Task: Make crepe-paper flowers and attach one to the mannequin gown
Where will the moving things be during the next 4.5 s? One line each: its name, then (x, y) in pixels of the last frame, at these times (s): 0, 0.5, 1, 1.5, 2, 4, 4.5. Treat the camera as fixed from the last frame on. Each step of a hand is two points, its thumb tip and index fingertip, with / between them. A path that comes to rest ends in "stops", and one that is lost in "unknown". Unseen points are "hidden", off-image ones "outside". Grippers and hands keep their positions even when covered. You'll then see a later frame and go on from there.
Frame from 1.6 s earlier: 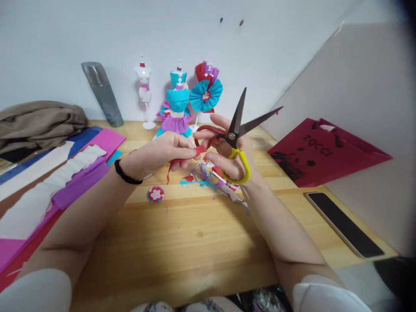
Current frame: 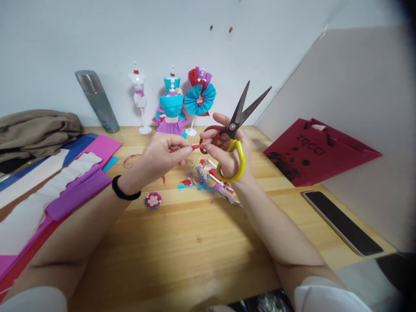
scissors with yellow and red handles: (231, 132) (218, 138) (221, 137) (229, 131) (232, 128) (254, 118) (254, 118)
red crepe-paper strip: (184, 151) (183, 151) (183, 153) (185, 149) (187, 150) (201, 143) (201, 143)
right hand: (201, 146)/(209, 119) (190, 154)/(195, 129) (193, 151)/(199, 129) (201, 144)/(208, 126) (204, 144)/(213, 124) (226, 129)/(236, 116) (224, 129)/(234, 116)

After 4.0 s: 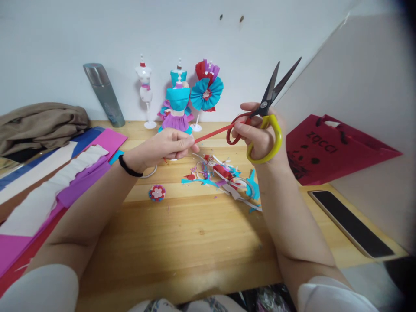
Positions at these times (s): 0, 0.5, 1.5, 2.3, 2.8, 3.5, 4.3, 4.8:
scissors with yellow and red handles: (263, 110) (263, 110) (281, 103) (283, 103) (272, 107) (225, 135) (247, 121) (263, 112)
red crepe-paper strip: (207, 136) (206, 136) (215, 134) (215, 134) (210, 138) (191, 168) (205, 151) (210, 141)
left hand: (199, 139)/(192, 155) (199, 139)/(191, 154) (194, 156)/(186, 159) (193, 155)/(191, 155) (180, 163)/(179, 163) (210, 164)/(203, 169) (197, 164)/(182, 165) (188, 156)/(178, 158)
right hand: (233, 121)/(244, 108) (231, 122)/(242, 108) (244, 116)/(258, 102) (246, 117)/(260, 101) (236, 122)/(248, 106) (203, 159)/(205, 141) (221, 144)/(225, 125) (231, 133)/(239, 116)

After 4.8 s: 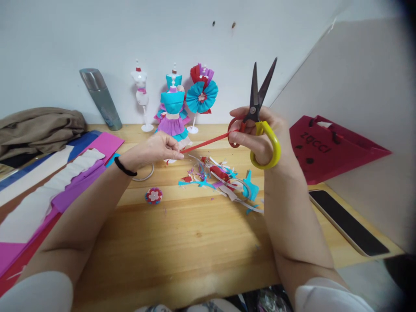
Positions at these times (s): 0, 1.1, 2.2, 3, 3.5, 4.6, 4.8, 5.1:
scissors with yellow and red handles: (254, 114) (221, 134) (239, 121) (233, 121) (195, 154) (199, 152) stops
red crepe-paper strip: (205, 143) (189, 163) (194, 161) (186, 142) (158, 115) (156, 114) stops
left hand: (184, 159)/(175, 161) (204, 159)/(197, 165) (197, 167)/(191, 172) (194, 138)/(185, 150) (172, 112)/(172, 124) (173, 108)/(172, 125) (174, 111)/(172, 124) (175, 115)/(173, 124)
right hand: (225, 135)/(232, 119) (200, 155)/(202, 138) (213, 136)/(219, 121) (221, 124)/(218, 120) (193, 162)/(189, 169) (201, 150)/(192, 168) (200, 149)/(192, 167) (202, 149)/(189, 168)

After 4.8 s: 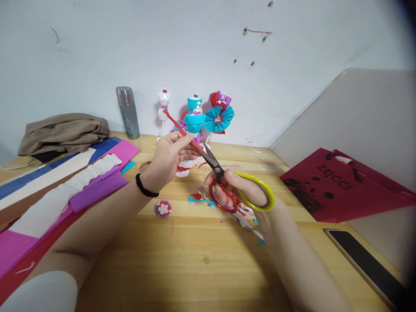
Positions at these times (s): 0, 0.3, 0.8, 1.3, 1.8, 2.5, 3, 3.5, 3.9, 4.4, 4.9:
scissors with yellow and red handles: (218, 172) (219, 172) (219, 172) (219, 173) (218, 172) (219, 172) (221, 171) (224, 170) (224, 167) (219, 163) (217, 162)
left hand: (200, 132)/(195, 143) (200, 136)/(196, 143) (198, 136)/(197, 144) (199, 136)/(196, 145) (199, 135)/(196, 144) (201, 138)/(201, 141) (202, 148)/(203, 145) (205, 145)/(203, 147) (201, 142)/(201, 146) (191, 135)/(192, 139) (191, 135)/(192, 139)
right hand: (222, 171)/(209, 186) (224, 171)/(206, 185) (226, 172)/(206, 185) (225, 172)/(207, 187) (221, 173)/(209, 186) (222, 173)/(213, 186) (232, 169)/(212, 184) (238, 165)/(208, 183) (232, 168)/(212, 178) (209, 167)/(211, 155) (212, 164)/(211, 154)

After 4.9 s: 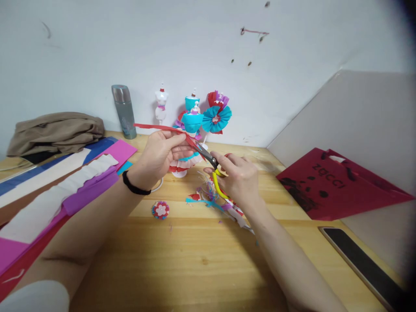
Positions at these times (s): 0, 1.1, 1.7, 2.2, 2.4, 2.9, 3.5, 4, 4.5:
red crepe-paper strip: (174, 130) (173, 131) (174, 132) (175, 131) (178, 133) (184, 138) stops
left hand: (189, 135)/(189, 140) (189, 136)/(190, 140) (192, 136)/(188, 141) (188, 136)/(191, 139) (192, 139)/(193, 141) (199, 145)/(197, 149) stops
right hand: (210, 165)/(209, 154) (210, 165)/(208, 158) (204, 169)/(206, 163) (203, 169)/(206, 166) (207, 166)/(211, 166) stops

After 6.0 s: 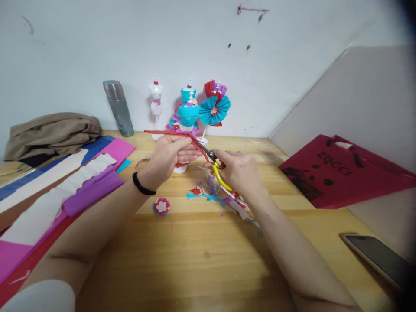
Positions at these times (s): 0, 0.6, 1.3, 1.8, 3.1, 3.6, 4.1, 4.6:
red crepe-paper strip: (179, 134) (177, 130) (180, 133) (180, 134) (188, 139) stops
left hand: (197, 138)/(197, 147) (189, 132)/(190, 138) (192, 136)/(194, 143) (193, 136)/(194, 144) (196, 141)/(199, 149) (198, 141)/(201, 145) (198, 142)/(200, 148) (195, 141)/(197, 147)

